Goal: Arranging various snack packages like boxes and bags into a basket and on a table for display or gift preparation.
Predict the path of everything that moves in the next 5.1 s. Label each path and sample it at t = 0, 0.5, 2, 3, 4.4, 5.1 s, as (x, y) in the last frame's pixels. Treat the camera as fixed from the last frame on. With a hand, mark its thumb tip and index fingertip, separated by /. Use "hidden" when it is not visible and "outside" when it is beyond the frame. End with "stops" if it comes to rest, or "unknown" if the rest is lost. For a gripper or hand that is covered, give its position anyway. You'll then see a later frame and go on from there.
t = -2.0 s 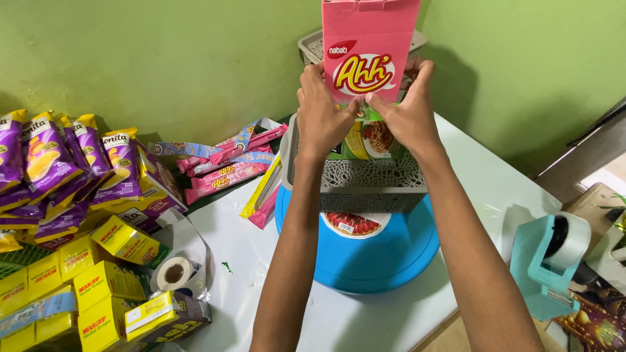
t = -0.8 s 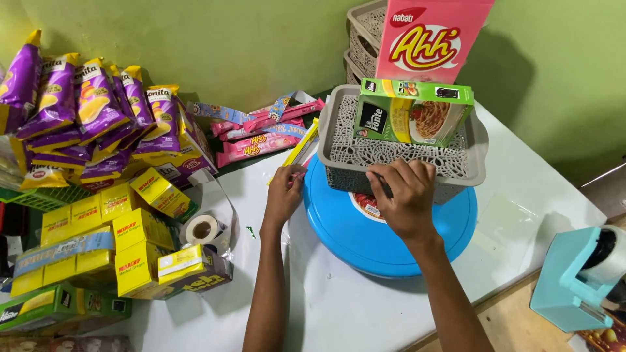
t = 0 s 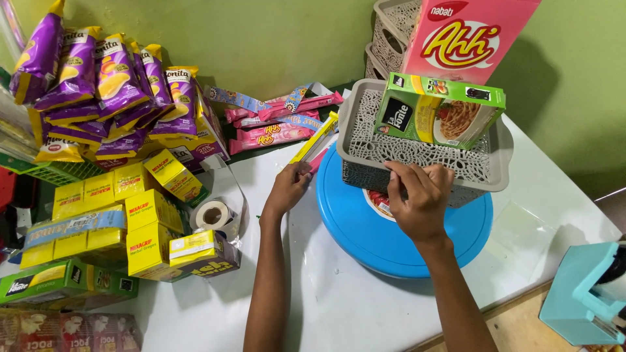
purple and yellow Bonita snack packet: (38, 54) (38, 54) (38, 54) (63, 47) (471, 129) (543, 125)
left hand: (309, 176)/(312, 167) (281, 185)/(281, 177) (269, 189)/(267, 195) (273, 188)/(271, 190) (411, 169)/(409, 137) (433, 190)/(448, 185)
right hand: (394, 170)/(386, 169) (350, 195)/(333, 192) (108, 100)/(85, 81) (96, 78)/(58, 40) (441, 179)/(477, 146) (501, 170)/(550, 144)

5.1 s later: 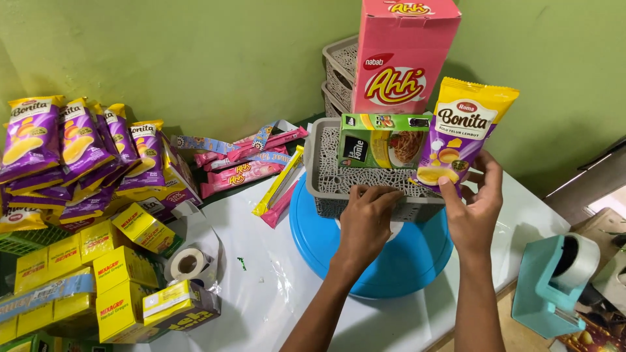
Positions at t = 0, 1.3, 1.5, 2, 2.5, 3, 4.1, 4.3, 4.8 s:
purple and yellow Bonita snack packet: (462, 137) (456, 110) (458, 109) (459, 109) (389, 180) (391, 169) (384, 169) stops
left hand: (389, 202)/(402, 196) (388, 201)/(402, 196) (388, 201)/(402, 196) (379, 190)/(365, 167) (345, 177)/(328, 150) (339, 168)/(339, 160) (336, 185)/(338, 175) (335, 186)/(338, 178) (333, 181)/(338, 178)
right hand: (440, 177)/(474, 151) (443, 159)/(452, 147) (437, 159)/(450, 146) (480, 154)/(501, 110) (435, 175)/(443, 171) (448, 159)/(443, 162) (428, 176)/(428, 171) (422, 180)/(429, 171) (433, 177)/(432, 165)

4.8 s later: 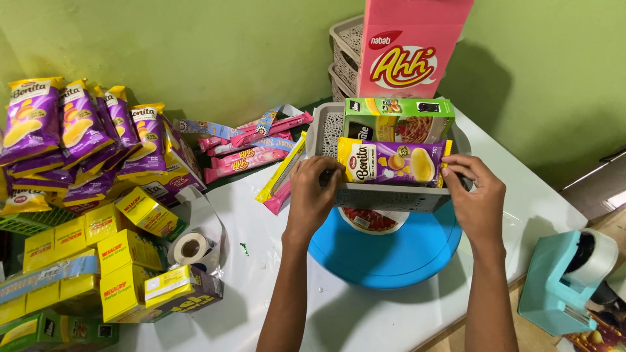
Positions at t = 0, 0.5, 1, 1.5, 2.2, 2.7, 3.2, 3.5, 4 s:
right hand: (445, 171)/(445, 158) (445, 167)/(443, 157) (442, 169)/(445, 158) (446, 170)/(447, 155) (446, 174)/(448, 164) (454, 174)/(479, 152) (438, 177)/(441, 158) (443, 178)/(442, 158) (450, 172)/(457, 148)

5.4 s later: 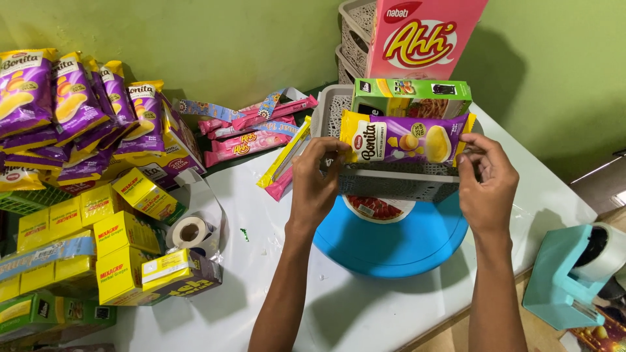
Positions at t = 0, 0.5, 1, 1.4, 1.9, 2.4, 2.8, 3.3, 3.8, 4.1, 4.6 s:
left hand: (344, 158)/(346, 150) (345, 158)/(348, 153) (344, 168)/(349, 156) (354, 170)/(346, 153) (350, 169)/(347, 152) (349, 169)/(352, 163) (348, 165)/(358, 150) (350, 165)/(351, 150) (346, 164)/(351, 155) (349, 165)/(350, 161) (309, 166)/(310, 155)
right hand: (461, 154)/(464, 136) (459, 159)/(457, 141) (456, 158)/(454, 145) (455, 161)/(454, 149) (452, 160)/(456, 148) (444, 157)/(463, 139) (443, 155)/(466, 141) (456, 154)/(477, 148) (450, 158)/(454, 151) (456, 162)/(454, 149) (399, 179)/(384, 181)

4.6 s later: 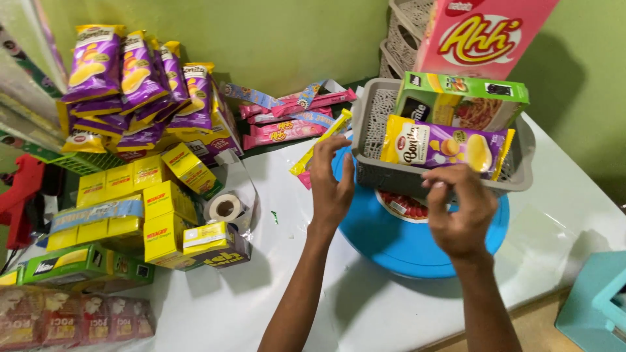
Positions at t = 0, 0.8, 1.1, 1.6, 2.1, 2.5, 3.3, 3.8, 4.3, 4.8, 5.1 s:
left hand: (348, 155)/(351, 144) (291, 192)/(293, 180) (296, 189)/(299, 179) (298, 190)/(300, 180) (298, 190)/(301, 181) (300, 190)/(304, 183) (302, 193)/(311, 186) (392, 147)/(382, 126) (387, 154)/(384, 128) (383, 152)/(384, 130) (384, 151)/(388, 135)
right hand: (441, 176)/(425, 177) (303, 211)/(299, 172) (306, 209)/(300, 172) (309, 208)/(296, 180) (311, 209)/(299, 184) (309, 210)/(295, 185) (335, 216)/(322, 202) (491, 160)/(512, 140) (485, 161)/(508, 144) stops

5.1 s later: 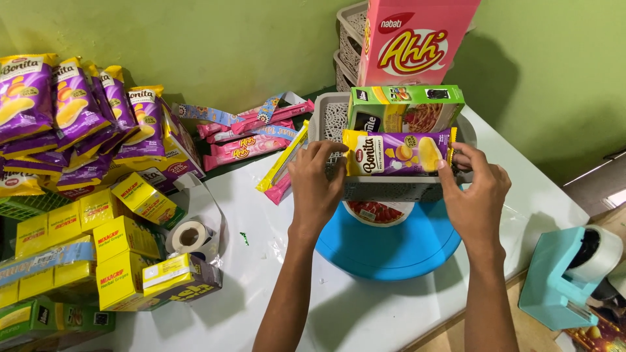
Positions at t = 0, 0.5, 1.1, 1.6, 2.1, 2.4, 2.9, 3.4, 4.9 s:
purple and yellow Bonita snack packet: (398, 153) (398, 153) (397, 152) (410, 141) (293, 55) (345, 71) (342, 73) (310, 97) (376, 161)
left hand: (343, 163)/(345, 147) (344, 160)/(342, 146) (343, 161)/(343, 148) (358, 164)/(352, 143) (292, 66)/(268, 40) (346, 95)/(330, 63) (345, 112)/(340, 70) (302, 67)/(265, 46) (560, 231)/(576, 213)
right hand: (441, 163)/(453, 146) (437, 164)/(451, 147) (440, 161)/(454, 144) (445, 161)/(480, 135) (413, 171)/(432, 144) (394, 173)/(411, 147) (383, 179)/(400, 153) (493, 179)/(509, 160) (569, 221)/(551, 217)

